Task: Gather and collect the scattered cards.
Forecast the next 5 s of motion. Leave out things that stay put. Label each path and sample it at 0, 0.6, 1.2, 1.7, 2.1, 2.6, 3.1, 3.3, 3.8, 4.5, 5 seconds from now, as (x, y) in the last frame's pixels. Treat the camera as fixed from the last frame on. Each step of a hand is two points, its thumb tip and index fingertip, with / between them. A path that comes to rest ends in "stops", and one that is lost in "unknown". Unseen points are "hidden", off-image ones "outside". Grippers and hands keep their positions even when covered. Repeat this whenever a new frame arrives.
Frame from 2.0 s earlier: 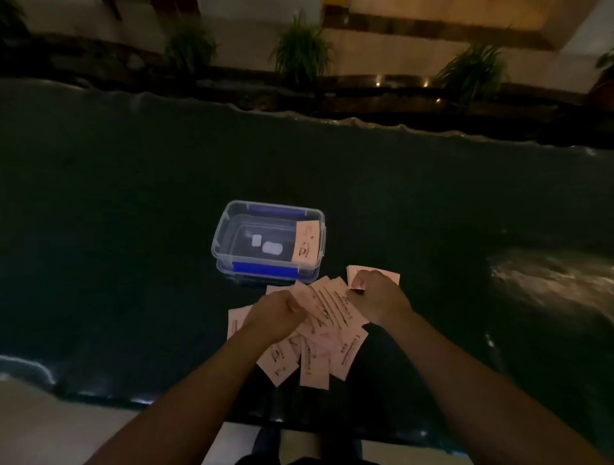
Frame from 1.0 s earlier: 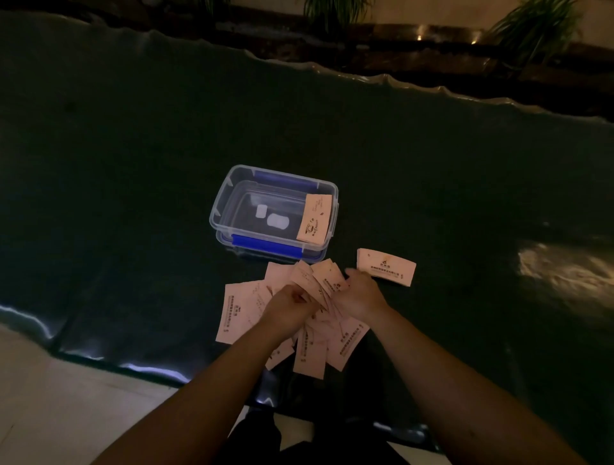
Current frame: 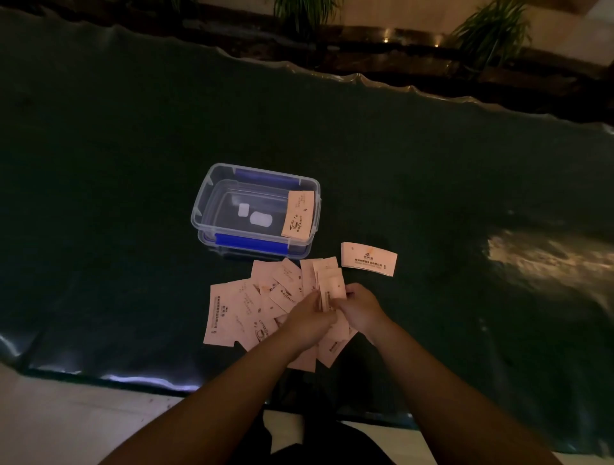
bunch of pink cards: (328, 288) (326, 292) (305, 301) (321, 313) (362, 329) (365, 346) (340, 321) (331, 314) (345, 321) (371, 348) (366, 349)
left hand: (333, 313)/(334, 294) (333, 313)/(327, 296) (306, 326)/(290, 305) (313, 332)/(305, 311) (297, 325)/(303, 295) (301, 316)/(293, 280) (312, 318)/(302, 314) (318, 317)/(316, 315) (335, 338)/(338, 327) (340, 366)/(331, 324) (316, 343)/(330, 309)
right hand: (329, 300)/(335, 293) (330, 298)/(335, 287) (309, 303)/(307, 282) (321, 315)/(327, 294) (362, 329)/(367, 316) (366, 344)/(369, 331) (340, 317)/(341, 300) (330, 310)/(333, 294) (342, 313)/(346, 302) (375, 346)/(373, 335) (364, 346)/(364, 331)

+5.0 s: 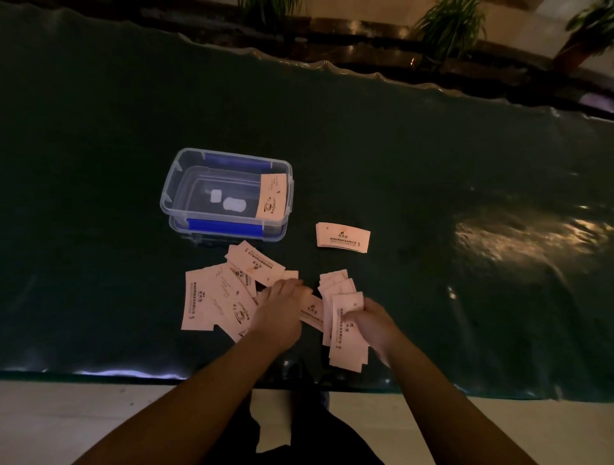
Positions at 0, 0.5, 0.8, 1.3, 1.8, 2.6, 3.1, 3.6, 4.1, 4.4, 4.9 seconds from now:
bunch of pink cards: (344, 321) (327, 322) (333, 324) (349, 319) (323, 320) (275, 304) (243, 313) (271, 321) (259, 325) (254, 326) (263, 331)
left hand: (297, 320)/(309, 287) (300, 325)/(282, 299) (298, 323)/(287, 300) (314, 316)/(296, 304) (316, 316)/(314, 304) (237, 307)/(223, 299) (234, 317)/(216, 306) (253, 316)/(251, 299) (253, 320)/(240, 307) (252, 315)/(238, 301) (264, 320)/(257, 306)
right hand: (343, 319)/(342, 305) (322, 315)/(328, 307) (328, 318)/(339, 307) (348, 312)/(347, 305) (318, 313)/(329, 301) (276, 300)/(278, 281) (239, 313)/(245, 291) (266, 317)/(283, 292) (255, 321)/(270, 290) (251, 324)/(256, 286) (281, 281)/(279, 276)

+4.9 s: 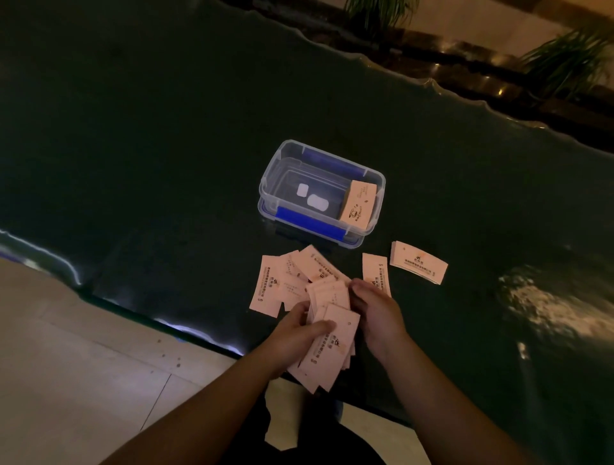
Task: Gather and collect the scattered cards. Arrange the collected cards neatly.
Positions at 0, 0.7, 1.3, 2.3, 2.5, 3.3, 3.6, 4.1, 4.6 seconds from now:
bunch of pink cards: (327, 334) (323, 323) (317, 319) (335, 321) (343, 315) (309, 294) (306, 298) (302, 301) (294, 298)
pink printed card: (376, 272) (378, 274) (386, 282) hidden hidden hidden hidden hidden hidden
pink printed card: (319, 266) (359, 278) (375, 288) hidden hidden hidden hidden hidden hidden
left hand: (332, 324)/(324, 307) (324, 309)/(313, 298) (316, 303)/(307, 295) (337, 308)/(335, 299) (341, 299)/(335, 289) (280, 287)/(262, 277) (285, 301)/(267, 282) (303, 292)/(286, 289) (299, 287)/(286, 278)
right hand: (351, 289)/(349, 284) (364, 287)/(389, 286) (386, 293)/(386, 280) (335, 293)/(350, 254) (335, 300)/(350, 293) (301, 277)/(316, 273) (298, 283)/(313, 279) (302, 285)/(305, 286) (303, 282)/(294, 278)

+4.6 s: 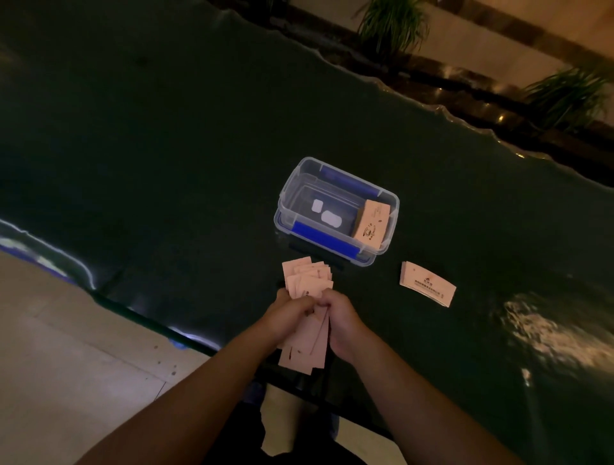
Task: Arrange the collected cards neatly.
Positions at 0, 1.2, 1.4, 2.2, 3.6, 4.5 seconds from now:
bunch of pink cards: (307, 314) (433, 308) (459, 311) (430, 286) (440, 311) (420, 306)
left hand: (314, 304)/(299, 293) (436, 319)/(417, 289) (454, 322)/(430, 281) (436, 280)/(417, 273) (452, 322)/(445, 295) (428, 337)/(420, 280)
right hand: (316, 299)/(306, 294) (452, 330)/(446, 310) (477, 333)/(474, 309) (438, 286)/(445, 281) (446, 331)/(436, 307) (412, 336)/(429, 283)

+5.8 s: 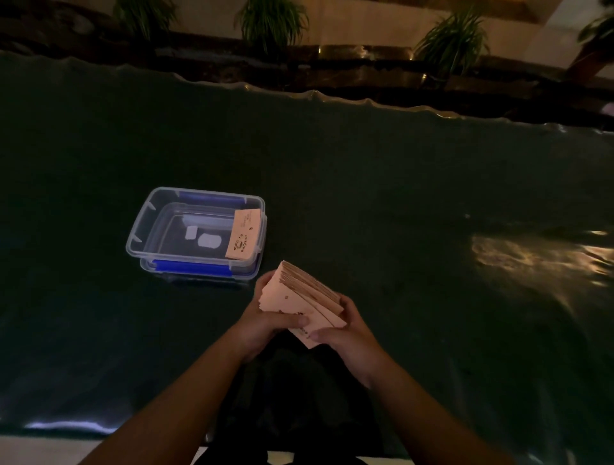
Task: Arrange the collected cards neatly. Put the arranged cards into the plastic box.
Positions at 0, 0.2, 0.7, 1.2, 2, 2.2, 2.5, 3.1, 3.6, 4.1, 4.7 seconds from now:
bunch of pink cards: (301, 303) (312, 307) (311, 305) (310, 307) (313, 308) (314, 312) (309, 299) (237, 244) (183, 212) (196, 224) (199, 229)
left hand: (303, 330)/(289, 278) (303, 337)/(294, 283) (299, 335)/(284, 271) (298, 333)/(286, 273) (304, 335)/(286, 278) (305, 338)/(287, 281) (299, 328)/(292, 277) (239, 264)/(235, 238) (177, 211)/(182, 202) (197, 213)/(202, 217) (201, 219)/(203, 224)
right hand: (310, 344)/(321, 299) (323, 344)/(331, 297) (323, 336)/(345, 277) (324, 334)/(342, 277) (327, 337)/(343, 281) (322, 339)/(342, 289) (317, 332)/(335, 280) (226, 286)/(255, 258) (183, 223)/(206, 206) (191, 222)/(209, 225) (189, 228)/(207, 230)

